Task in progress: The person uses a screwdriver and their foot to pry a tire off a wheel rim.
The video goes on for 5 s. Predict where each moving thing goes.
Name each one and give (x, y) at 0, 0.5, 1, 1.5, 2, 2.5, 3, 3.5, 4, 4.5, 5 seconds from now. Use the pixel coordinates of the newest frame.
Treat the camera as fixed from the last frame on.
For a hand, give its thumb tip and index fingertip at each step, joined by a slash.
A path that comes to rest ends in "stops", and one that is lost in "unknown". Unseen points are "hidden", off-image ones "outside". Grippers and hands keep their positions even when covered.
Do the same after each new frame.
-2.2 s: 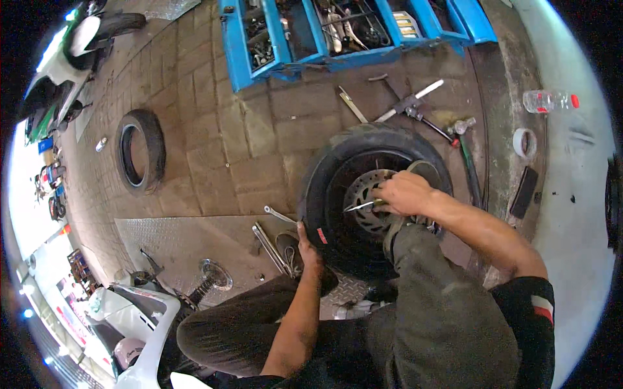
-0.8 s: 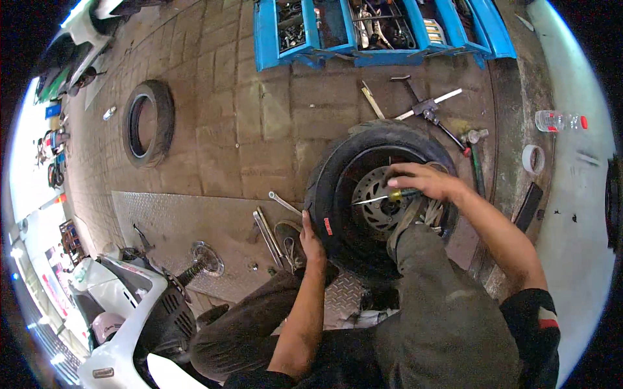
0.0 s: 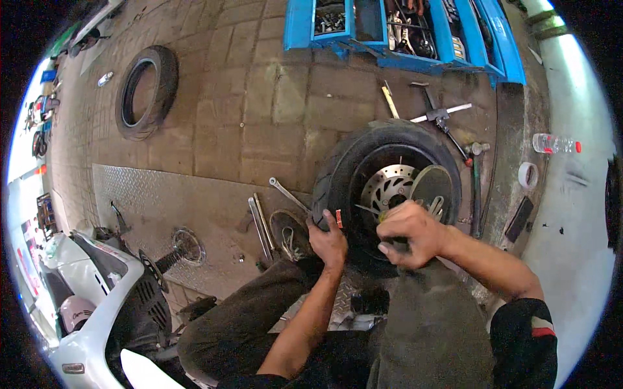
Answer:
yellow and black handled screwdriver: (381, 216) (363, 208) (332, 202) (318, 208) (363, 212) (379, 233) (341, 225) (317, 217) (395, 203) (396, 202) (402, 203)
scooter wheel with black tire and brake disc: (389, 197) (390, 197) (395, 197) (388, 184) (385, 182) (389, 206) (394, 208) (400, 207) (392, 197) stops
left hand: (327, 209)/(310, 216) (328, 211)/(313, 220) (329, 216)/(319, 224) (328, 222)/(318, 232) (328, 210)/(318, 219) (333, 201)/(309, 206) (340, 204)/(317, 210) (338, 205)/(317, 212) (332, 198)/(314, 209) (341, 192)/(314, 198) (343, 193)/(316, 196)
right hand: (385, 251)/(385, 240) (361, 258)/(365, 246) (346, 259)/(345, 245) (335, 228)/(338, 219) (391, 198)/(392, 185) (401, 259)/(397, 244) (380, 251)/(380, 246) (332, 250)/(329, 238) (416, 169)/(420, 163) (410, 187)/(415, 171) (439, 200)/(445, 178)

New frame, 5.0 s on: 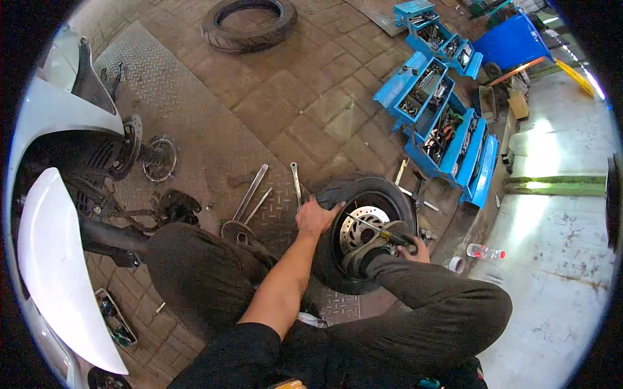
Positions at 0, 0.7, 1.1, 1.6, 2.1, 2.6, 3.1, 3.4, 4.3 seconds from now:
yellow and black handled screwdriver: (382, 232) (382, 224) (382, 224) (378, 225) (414, 255) (382, 245) (377, 236) (379, 231) (366, 192)
scooter wheel with black tire and brake disc: (363, 232) (363, 230) (363, 231) (389, 232) (389, 232) (341, 232) (333, 230) (340, 230) (345, 238)
left hand: (343, 205)/(310, 199) (344, 203)/(312, 194) (341, 198)/(309, 181) (505, 288)/(556, 230) (472, 245)/(484, 206) (307, 210)/(286, 207) (296, 213)/(268, 210) (310, 216)/(284, 210) (311, 221)/(286, 212)
right hand: (397, 248)/(406, 237) (431, 301)/(438, 296) (441, 275)/(449, 267) (373, 233)/(377, 222) (405, 269)/(410, 261) (368, 255)/(371, 252) (364, 245)/(365, 240) (369, 243)/(369, 232) (328, 228)/(335, 218)

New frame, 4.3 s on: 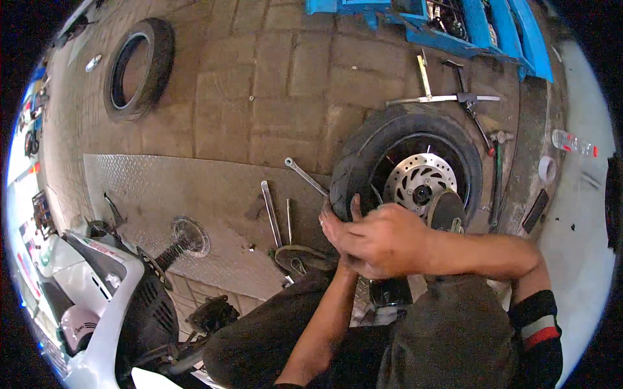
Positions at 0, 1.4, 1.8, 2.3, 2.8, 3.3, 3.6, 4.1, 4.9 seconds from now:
yellow and black handled screwdriver: (378, 197) (340, 165) (357, 172) (330, 142) (337, 165) (346, 197) (342, 193) (536, 137) hidden
scooter wheel with black tire and brake disc: (407, 190) (406, 181) (409, 179) (408, 183) (408, 184) (407, 185) (406, 186) (440, 192) (440, 192)
left hand: (355, 202)/(325, 203) (348, 191)/(319, 197) (350, 187)/(322, 194) (323, 167)/(323, 181) (320, 172)/(320, 185) (323, 170)/(319, 183) (323, 173)/(317, 184) (320, 177)/(297, 162) unknown
right hand: (353, 259)/(356, 244) (323, 185)/(323, 148) (330, 174)/(340, 150) (285, 107)/(291, 87) (296, 223)/(278, 209) (301, 159)/(302, 148) (292, 222)/(269, 216) (524, 114)/(529, 103) (524, 165)/(533, 153)

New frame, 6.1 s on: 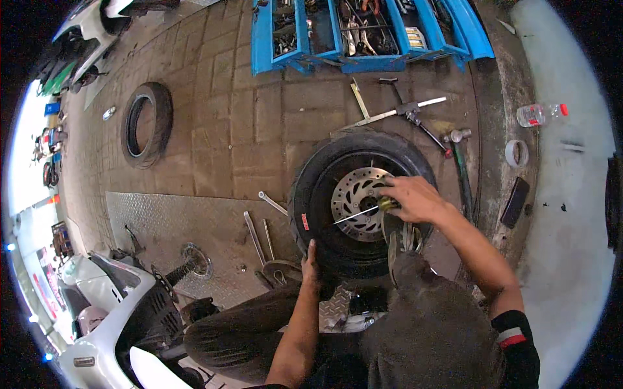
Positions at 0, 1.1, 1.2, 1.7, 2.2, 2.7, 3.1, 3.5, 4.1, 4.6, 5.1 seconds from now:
yellow and black handled screwdriver: (375, 207) (381, 195) (382, 194) (368, 200) (365, 201) (359, 207) (364, 207) (338, 233) (254, 216) (413, 149) (522, 220)
scooter wheel with black tire and brake disc: (364, 204) (364, 204) (364, 204) (361, 203) (359, 203) (357, 203) (359, 202) (364, 200) (380, 192) (363, 197) (362, 201)
left hand: (312, 241)/(317, 248) (411, 150)/(403, 133) (371, 155)/(359, 144) (290, 227)/(300, 226) (290, 225)/(302, 226) (292, 229)/(296, 230) (287, 228)/(295, 232) (293, 228)/(292, 236) (321, 226)/(309, 224) (302, 219)/(298, 220) (242, 194)/(245, 183)
right hand: (392, 211)/(383, 194) (371, 201)/(372, 183) (373, 199)/(378, 183) (374, 204)/(382, 192) (374, 205)/(382, 192) (369, 211)/(374, 196) (371, 187)/(367, 185) (336, 282)/(337, 259) (239, 234)/(239, 220) (368, 198)/(378, 192) (524, 260)/(522, 270)

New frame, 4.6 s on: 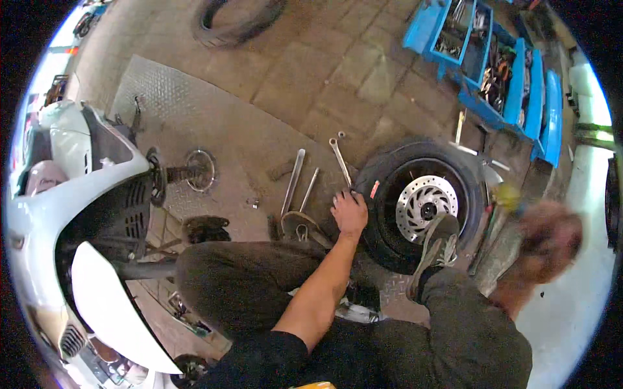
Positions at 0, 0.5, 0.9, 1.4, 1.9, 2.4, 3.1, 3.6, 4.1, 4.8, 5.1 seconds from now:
yellow and black handled screwdriver: (506, 198) (542, 305) (541, 378) (515, 211) (523, 276) (517, 330) (465, 275) (444, 265) stops
flat steel tire lever: (293, 182) (293, 182) (293, 182) (293, 182) (293, 182) (291, 188) (288, 196) (502, 258) (450, 282) (436, 240) (425, 242)
left hand: (355, 192)/(346, 191) (383, 136)/(371, 127) (205, 275)/(210, 239) (277, 303)/(277, 296) (246, 295)/(247, 293) (280, 201)/(273, 204) (282, 208)/(289, 209) (453, 322)/(440, 275) (402, 262)/(407, 230) (384, 261)/(401, 230) (384, 262)/(396, 231)
right hand: (508, 215)/(510, 215) (523, 314)/(516, 322) unknown

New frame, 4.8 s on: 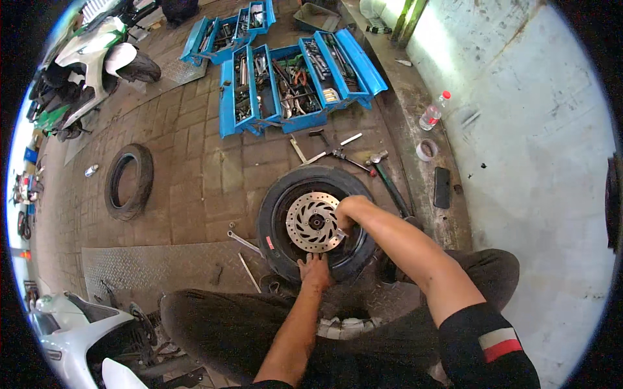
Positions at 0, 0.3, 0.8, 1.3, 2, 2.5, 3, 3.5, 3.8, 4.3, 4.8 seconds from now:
flat steel tire lever: (341, 233) (339, 243) (342, 234) (341, 243) (355, 266) (357, 264) (357, 278) (355, 281) (351, 274) (352, 274) (369, 279)
left hand: (329, 282)/(322, 251) (330, 282)/(321, 255) (332, 281)/(322, 256) (334, 278)/(327, 261) (352, 264)/(344, 258) (334, 234)/(326, 226) (328, 243)/(292, 214) (326, 244)/(288, 206) (325, 237)/(287, 202) stops
right hand: (346, 233)/(352, 226) (341, 242)/(343, 238) (349, 236)/(350, 230) (352, 249)/(357, 250) (357, 283)/(367, 264) (363, 275)/(366, 265) (365, 294)/(370, 283) (363, 297)/(363, 282) (361, 288)/(359, 273) (360, 285)/(359, 273) (365, 242)/(361, 229)

